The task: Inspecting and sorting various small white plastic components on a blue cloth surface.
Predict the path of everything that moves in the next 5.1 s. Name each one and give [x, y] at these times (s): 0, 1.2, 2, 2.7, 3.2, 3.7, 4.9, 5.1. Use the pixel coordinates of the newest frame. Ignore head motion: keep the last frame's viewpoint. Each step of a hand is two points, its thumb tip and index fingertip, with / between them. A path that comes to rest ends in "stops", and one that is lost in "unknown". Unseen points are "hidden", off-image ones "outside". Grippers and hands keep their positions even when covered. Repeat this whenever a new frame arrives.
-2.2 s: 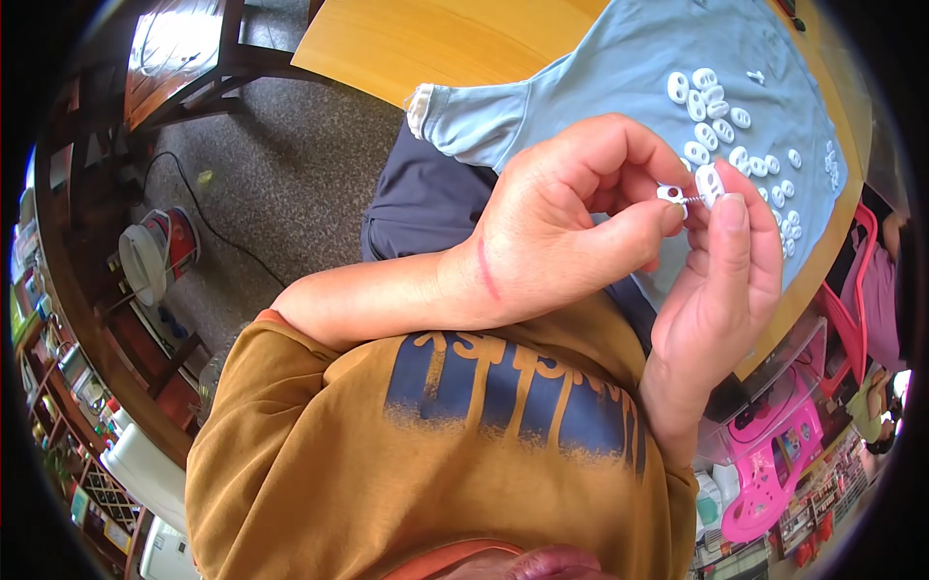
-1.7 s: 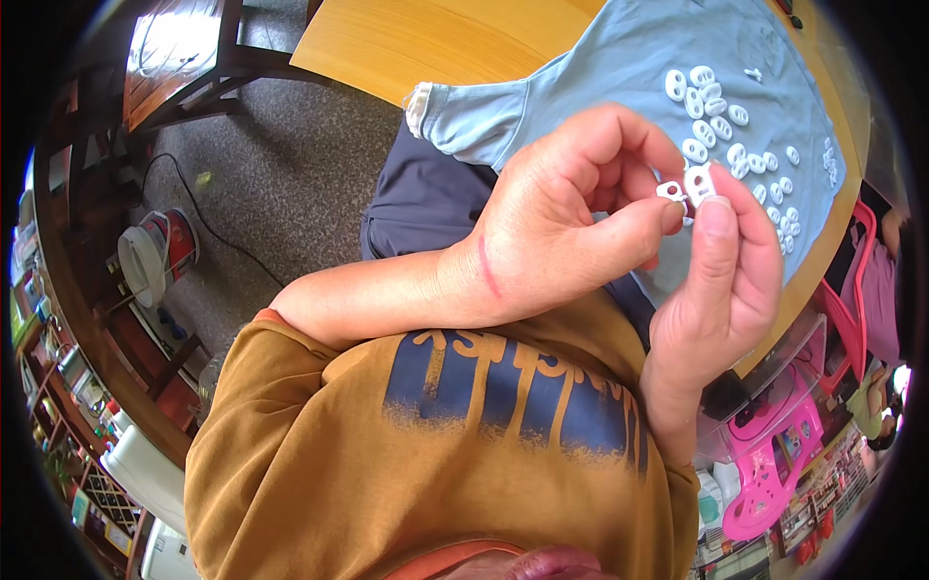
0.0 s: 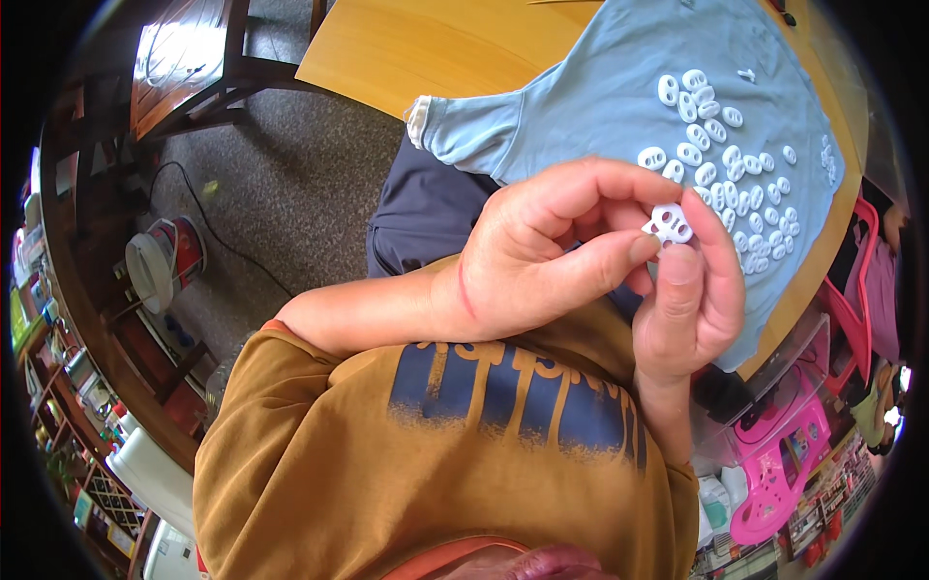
left hand: [637, 250]/[670, 190] [632, 252]/[667, 180] [625, 258]/[649, 204] [628, 250]/[656, 202] [652, 244]/[672, 205] unknown
right hand: [676, 252]/[681, 198] [667, 259]/[689, 194] [655, 252]/[668, 207] [648, 248]/[666, 207] [670, 245]/[688, 214] [733, 286]/[762, 259] [750, 273]/[773, 255] [753, 288]/[776, 269]

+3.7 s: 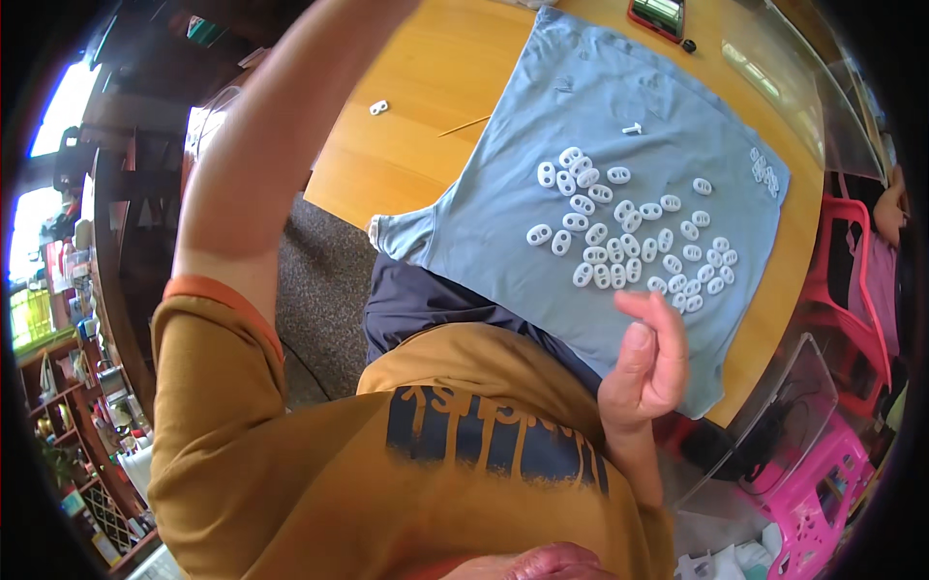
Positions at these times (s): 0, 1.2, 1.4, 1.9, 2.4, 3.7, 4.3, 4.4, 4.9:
left hand: outside [658, 118]/[650, 113] [665, 176]/[679, 172] [603, 322]/[627, 303] [581, 318]/[619, 297] [573, 273]/[608, 247] [763, 163]/[756, 157] [753, 164]/[745, 157] [745, 148]/[739, 144]
right hand: [631, 325]/[651, 293] [657, 311]/[670, 286] [660, 323]/[676, 299] [637, 326]/[629, 308] [623, 321]/[617, 306] [670, 344]/[679, 334] stops

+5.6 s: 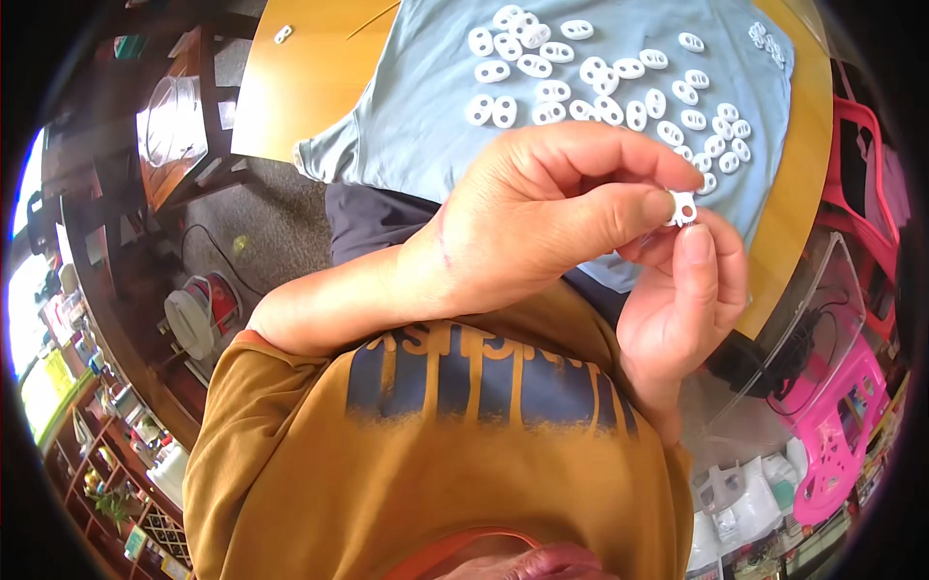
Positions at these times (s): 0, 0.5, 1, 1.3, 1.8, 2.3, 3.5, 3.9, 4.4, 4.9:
white cord lock plunger: [682, 209] [661, 206] [654, 206] [654, 210] [653, 211] hidden [638, 223] [593, 189] [430, 88] [444, 95]
small metal spring: hidden [669, 222] [670, 220] [669, 221] hidden hidden hidden [614, 201] [450, 87] [464, 91]
left hand: [662, 202]/[684, 188] [628, 201]/[659, 183] [630, 202]/[655, 192] [632, 212]/[652, 197] [633, 223]/[640, 210] [617, 226]/[634, 204] [608, 236]/[635, 210] [575, 201]/[591, 178] [420, 97]/[431, 71] [428, 99]/[446, 82]
right hand: [692, 234]/[677, 208] [682, 238]/[665, 209] [682, 235]/[666, 206] [679, 235]/[664, 207] [662, 234]/[657, 211] [650, 229]/[653, 202] [641, 239]/[641, 228] [616, 216]/[621, 192] [712, 54]/[715, 40] [706, 59]/[712, 50]

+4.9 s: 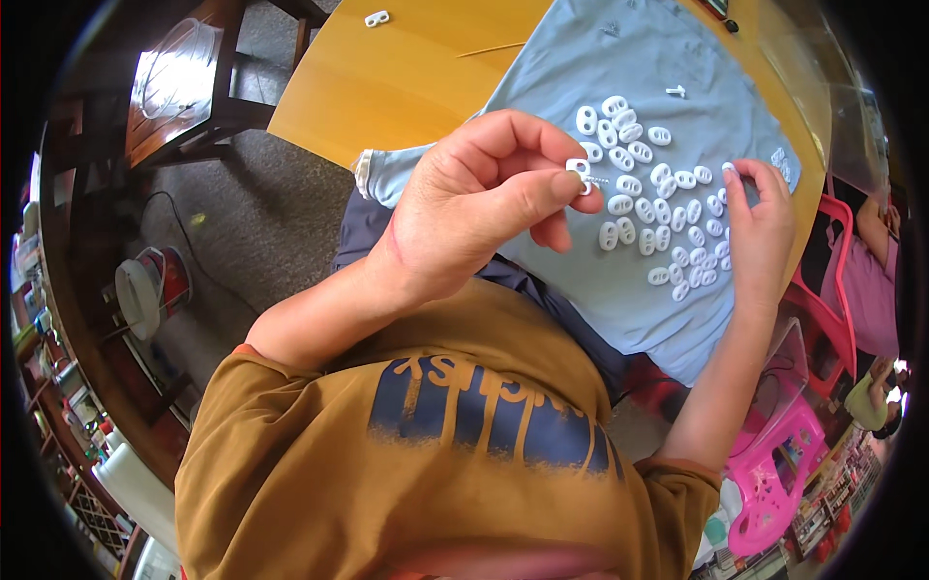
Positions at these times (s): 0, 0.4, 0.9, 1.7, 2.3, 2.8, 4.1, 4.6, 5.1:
white oval cord lock housing: [729, 170] [715, 214] [677, 265] [667, 272] [668, 293] [657, 284] [653, 291] [647, 294] [639, 302]
white cord lock plunger: [578, 174] [610, 226] [642, 264] [649, 275] [652, 295] [641, 284] [644, 294] [639, 296] hidden
small metal spring: [598, 180] [633, 232] [660, 270] hidden hidden hidden hidden hidden hidden
left hand: [569, 175]/[577, 159] [598, 225]/[608, 205] [630, 265]/[653, 243] [628, 296]/[658, 234] [627, 299]/[660, 258] [625, 296]/[653, 250] [619, 309]/[652, 255] [622, 306]/[652, 265] [612, 317]/[642, 276]
right hand: [735, 175]/[741, 168] [735, 213]/[724, 189] [696, 272]/[684, 235] [665, 286]/[680, 256] [650, 310]/[675, 262] [653, 303]/[669, 261] [654, 311]/[659, 259] [654, 312]/[655, 259] [642, 316]/[643, 271]

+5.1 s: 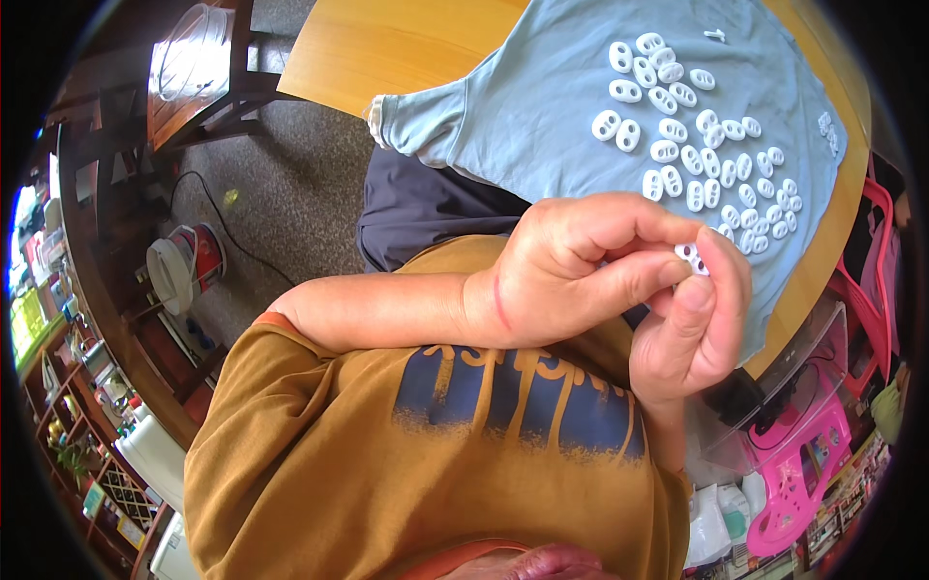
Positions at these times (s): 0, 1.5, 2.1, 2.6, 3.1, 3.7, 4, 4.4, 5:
small tangled metal springs: hidden hidden hidden hidden hidden [748, 210] [746, 232] stops
left hand: [660, 278]/[695, 231] outside outside outside outside [722, 203]/[725, 205] [726, 231]/[727, 236] [721, 241]/[725, 232] [709, 214]/[731, 213]
right hand: [695, 279]/[695, 226] [744, 272]/[760, 247] [742, 267]/[749, 241] [745, 266]/[749, 240] [745, 266]/[752, 239] [751, 231]/[763, 185] [747, 239]/[754, 219] [748, 240]/[761, 224] [751, 236]/[770, 227]

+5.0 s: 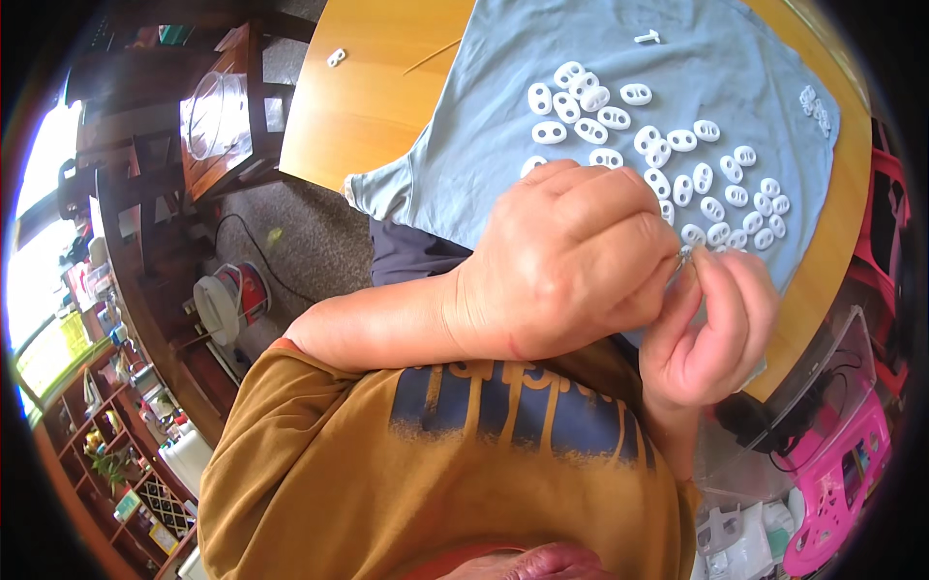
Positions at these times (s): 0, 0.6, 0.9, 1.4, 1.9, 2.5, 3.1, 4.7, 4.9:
left hand: [641, 242]/[657, 239] [636, 244]/[646, 246] [638, 260]/[635, 266] [412, 39]/[408, 44] [382, 19]/[388, 10] [325, 15]/[357, 1] [379, 20]/outside [454, 117]/[455, 94] [546, 262]/[554, 217]
right hand: [694, 257]/[710, 244] [680, 255]/[698, 245] [672, 267]/[686, 254] [673, 257]/[679, 233] [675, 264]/[680, 240] [680, 267]/[686, 239] [679, 263]/[686, 239] [657, 286]/[666, 259] [619, 264]/[611, 254]

